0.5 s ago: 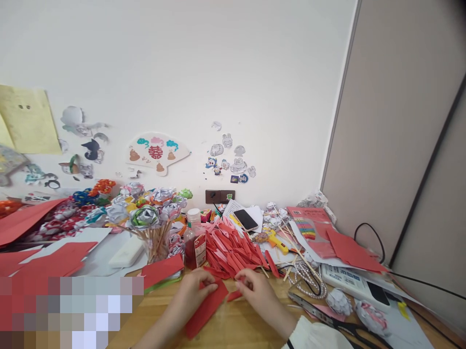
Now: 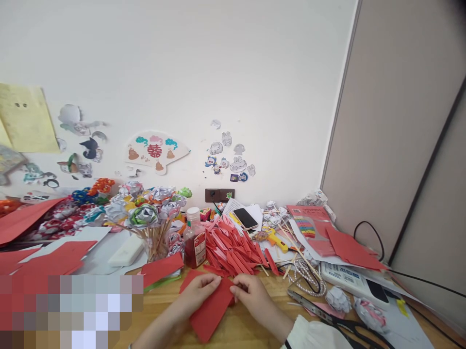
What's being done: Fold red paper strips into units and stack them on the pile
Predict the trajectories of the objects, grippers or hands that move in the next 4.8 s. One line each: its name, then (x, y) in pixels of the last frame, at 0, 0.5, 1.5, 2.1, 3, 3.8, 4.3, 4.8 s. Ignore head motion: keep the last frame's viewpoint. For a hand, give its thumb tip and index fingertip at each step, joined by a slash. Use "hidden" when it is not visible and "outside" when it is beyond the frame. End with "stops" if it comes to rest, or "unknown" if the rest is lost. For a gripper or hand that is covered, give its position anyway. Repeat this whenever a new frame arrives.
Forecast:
red paper sheet: (212, 309) (212, 305) (209, 296) (210, 298) (221, 289) (223, 293) (225, 299) (225, 302)
left hand: (225, 277)/(224, 291) (229, 281)/(232, 290) (216, 268)/(225, 286) (217, 270)/(227, 293) (215, 272)/(216, 267) (231, 292)/(232, 278) (235, 294)/(237, 291) (236, 296)/(234, 303)
right hand: (232, 289)/(231, 298) (233, 282)/(230, 281) (232, 296)/(226, 270) (233, 293)/(229, 288) (239, 276)/(245, 290) (233, 279)/(235, 277) (233, 282)/(236, 282) (235, 276)/(235, 282)

